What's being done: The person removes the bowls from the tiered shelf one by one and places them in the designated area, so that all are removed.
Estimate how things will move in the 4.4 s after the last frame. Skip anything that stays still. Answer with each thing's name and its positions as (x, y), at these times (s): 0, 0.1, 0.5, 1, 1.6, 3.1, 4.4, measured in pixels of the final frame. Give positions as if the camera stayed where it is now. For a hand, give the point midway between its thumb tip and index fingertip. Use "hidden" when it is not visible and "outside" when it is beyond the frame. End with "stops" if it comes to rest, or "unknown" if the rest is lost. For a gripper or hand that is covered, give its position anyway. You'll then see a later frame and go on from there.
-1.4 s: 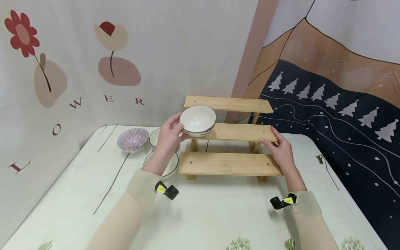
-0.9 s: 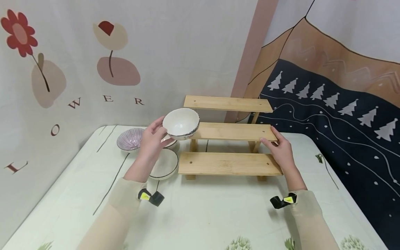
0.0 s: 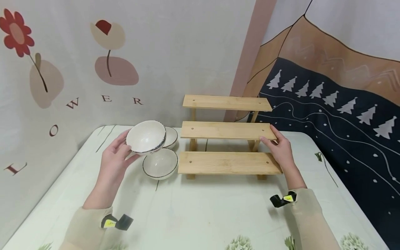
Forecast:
white bowl with patterned exterior: (146, 138) (143, 139) (134, 146) (124, 155) (121, 162) (123, 166) (124, 167)
left hand: (125, 139) (122, 140) (112, 148) (101, 158) (99, 164) (101, 168) (104, 169)

